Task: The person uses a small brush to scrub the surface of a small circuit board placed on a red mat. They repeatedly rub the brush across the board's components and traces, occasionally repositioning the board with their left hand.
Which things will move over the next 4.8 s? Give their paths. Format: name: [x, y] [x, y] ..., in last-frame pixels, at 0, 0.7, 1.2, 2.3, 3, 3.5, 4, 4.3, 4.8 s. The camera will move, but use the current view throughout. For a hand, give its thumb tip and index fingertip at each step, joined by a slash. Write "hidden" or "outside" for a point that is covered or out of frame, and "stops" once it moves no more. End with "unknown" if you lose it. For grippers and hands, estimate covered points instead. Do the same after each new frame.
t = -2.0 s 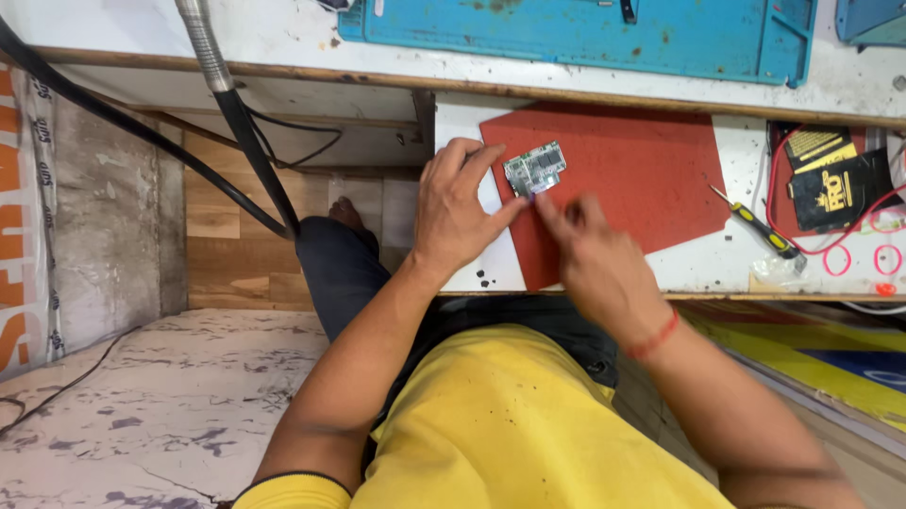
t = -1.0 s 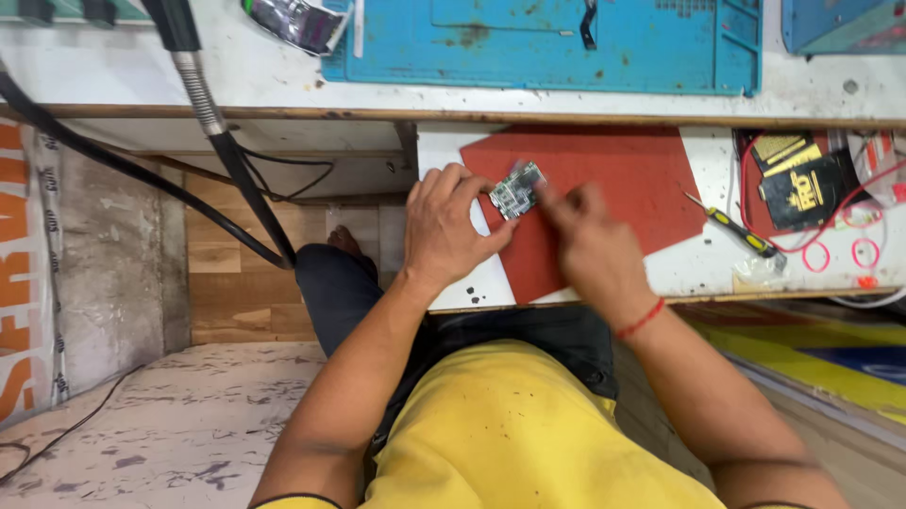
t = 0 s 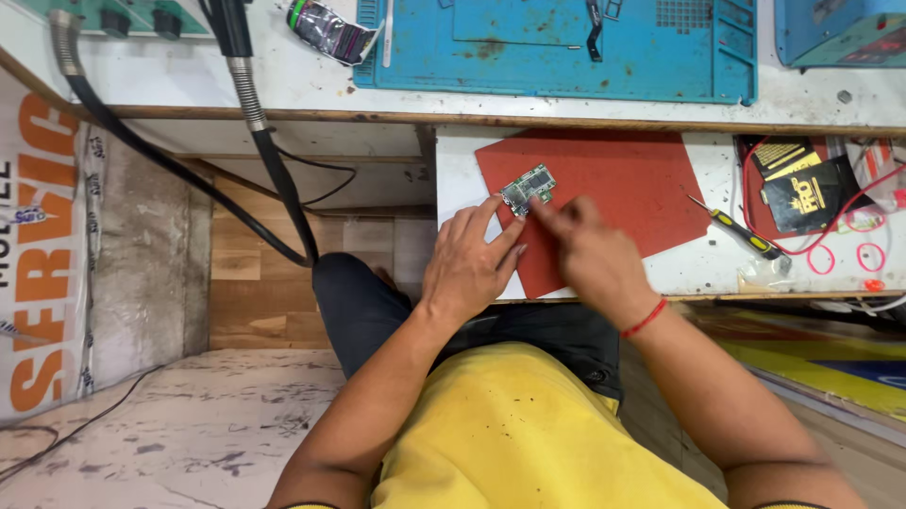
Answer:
small green circuit board: [528, 189] [528, 197] [522, 197] [524, 210] [524, 212] [527, 212] [540, 220] [569, 242] [561, 230]
small purple toothbrush: [531, 202] [541, 208] [532, 221] [520, 227] [529, 220] [535, 195] [531, 229] [550, 240] [621, 229]
left hand: [519, 251]/[520, 220] [519, 233]/[499, 200] [518, 234]/[491, 191] [511, 243]/[498, 194] [508, 236]/[505, 190] [511, 239]/[507, 185] [512, 238]/[504, 199] [515, 244]/[516, 190] [563, 257]/[552, 215]
right hand: [573, 243]/[536, 203] [579, 245]/[541, 205] [574, 258]/[533, 213] [583, 241]/[527, 228] [584, 238]/[532, 222] [588, 215]/[536, 187] [567, 253]/[538, 219] [591, 280]/[554, 234] [632, 258]/[627, 226]

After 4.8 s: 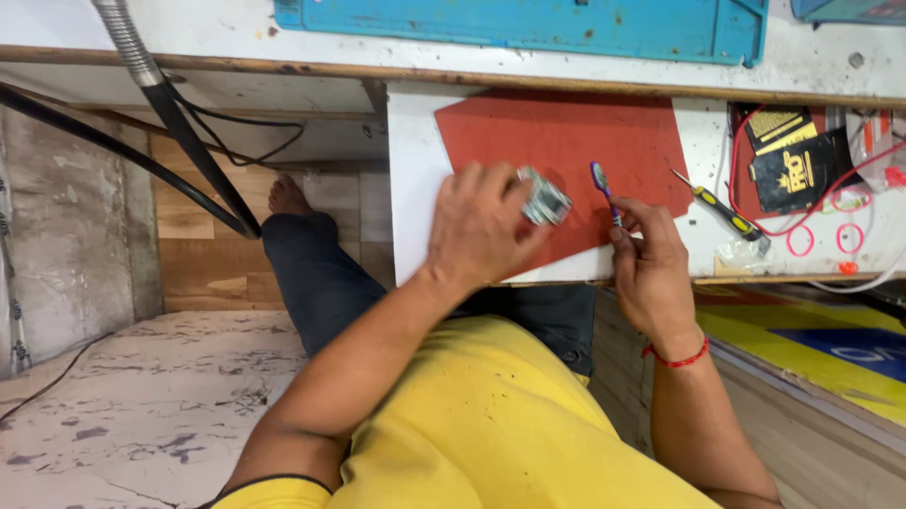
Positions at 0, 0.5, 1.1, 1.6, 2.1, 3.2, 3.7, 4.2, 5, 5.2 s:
small green circuit board: [542, 198] [506, 172] [501, 159] [506, 173] [510, 178] stops
small purple toothbrush: [609, 198] [526, 196] [518, 155] [520, 192] [509, 190] [502, 207] [501, 201] [506, 199] [527, 170] [517, 180]
left hand: [543, 228]/[533, 181] [500, 206]/[478, 130] [495, 195]/[481, 129] [488, 198]/[497, 139] [501, 210]/[477, 168] [492, 213]/[474, 182] [495, 211]/[478, 181] [495, 213]/[476, 185] stops
right hand: [618, 230]/[615, 194] [565, 242]/[529, 196] [564, 206]/[530, 155] [561, 247]/[527, 193] [554, 229]/[520, 182] [544, 257]/[506, 211] [544, 249]/[510, 203] [544, 248]/[512, 204] [561, 213]/[533, 171] [554, 228]/[522, 181]

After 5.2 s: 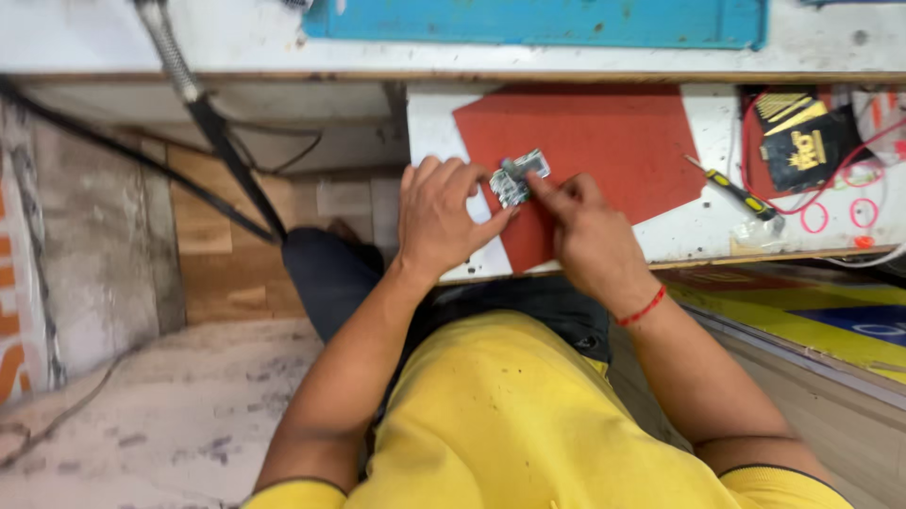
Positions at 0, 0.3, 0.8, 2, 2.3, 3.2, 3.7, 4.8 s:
small purple toothbrush: [527, 177] [537, 182] [543, 156] [533, 157] [516, 199] [539, 183] [503, 198] [523, 187]
right hand: [565, 222]/[531, 178] [572, 223]/[538, 178] [580, 202]/[553, 156] [574, 200]/[542, 154] [565, 249]/[521, 203] [576, 239]/[545, 184] [554, 229]/[509, 195] [567, 225]/[525, 187]

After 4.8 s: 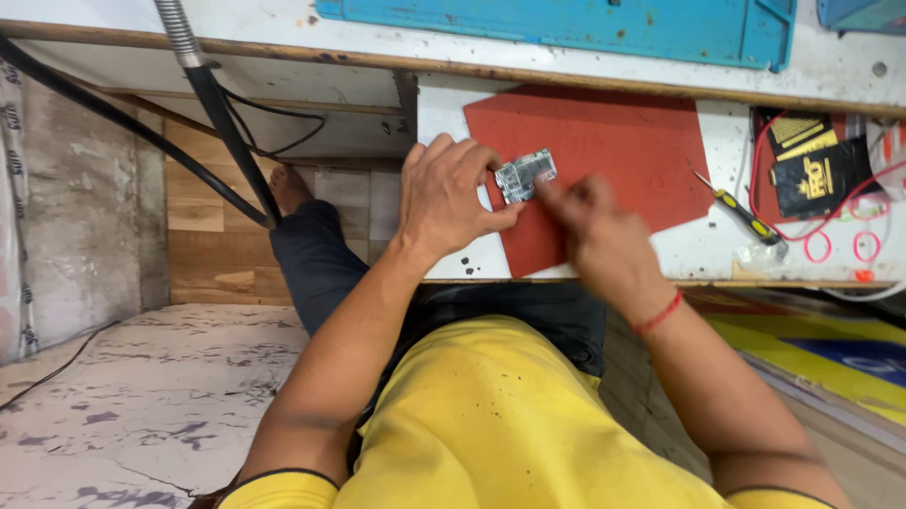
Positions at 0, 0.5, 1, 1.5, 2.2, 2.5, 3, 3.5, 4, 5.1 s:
small purple toothbrush: [538, 184] [515, 196] [525, 202] [522, 192] [547, 200] [563, 183] [548, 155] [542, 179] [528, 182] [559, 161]
left hand: [515, 207]/[494, 174] [511, 204]/[499, 172] [513, 215]/[496, 173] [515, 205]/[494, 145] [510, 207]/[498, 167] [509, 207]/[498, 163] [514, 209]/[495, 170] [513, 205]/[495, 170] [517, 201]/[505, 163] [519, 207]/[498, 166]
right hand: [579, 225]/[540, 184] [568, 235]/[525, 196] [565, 250]/[531, 197] [567, 240]/[529, 189] [578, 250]/[554, 199] [595, 227]/[570, 178] [589, 195]/[557, 151] [578, 231]/[549, 174] [569, 231]/[533, 182] [591, 209]/[564, 154]

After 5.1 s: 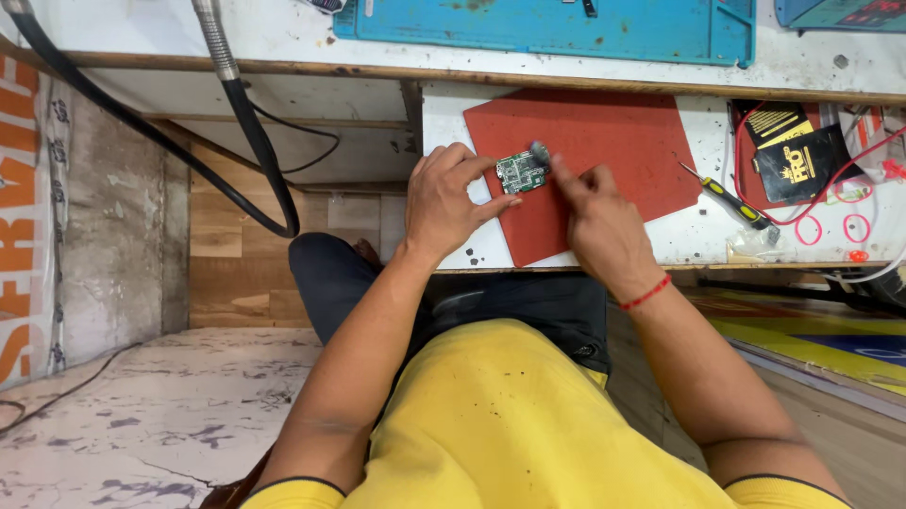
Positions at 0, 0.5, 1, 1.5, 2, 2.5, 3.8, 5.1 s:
small purple toothbrush: [549, 161] [540, 169] [522, 203] [507, 182] [525, 192] [525, 188] [539, 171] [538, 177]
right hand: [582, 204]/[554, 155] [569, 217]/[542, 169] [560, 244]/[529, 201] [548, 226]/[520, 180] [561, 240]/[529, 193] [566, 231]/[531, 185] [573, 214]/[546, 168] [572, 209]/[542, 175]

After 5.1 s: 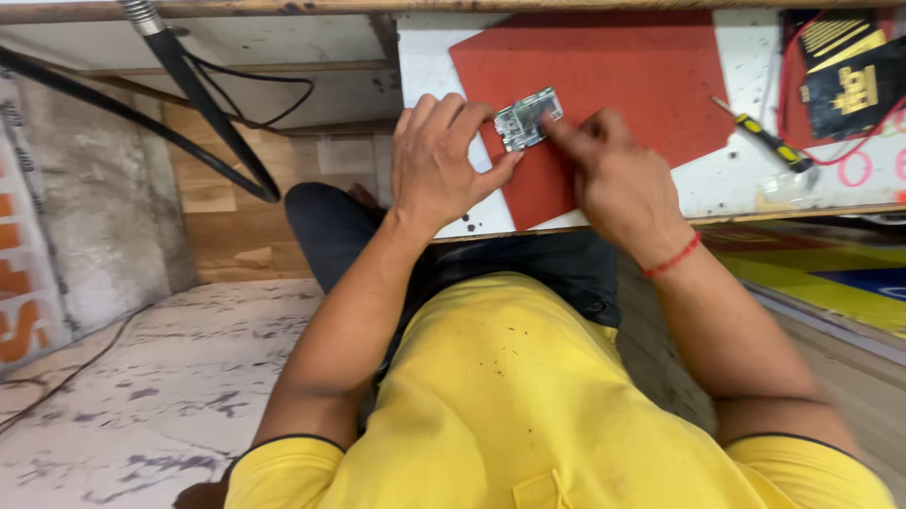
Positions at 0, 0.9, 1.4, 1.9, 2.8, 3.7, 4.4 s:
small green circuit board: [528, 120] [529, 118] [523, 121] [532, 97] [526, 119] stops
small purple toothbrush: [544, 122] [521, 144] [532, 155] [545, 107] [558, 98] [546, 111] [553, 104]
left hand: [514, 157]/[490, 119] [513, 158]/[497, 115] [512, 162]/[487, 94] [516, 140]/[492, 98] [512, 155]/[490, 122] stops
right hand: [584, 158]/[548, 119] [573, 181]/[530, 140] [575, 204]/[540, 148] [593, 161]/[549, 108] [602, 141]/[567, 92] [588, 151]/[553, 107] [597, 149]/[560, 96]

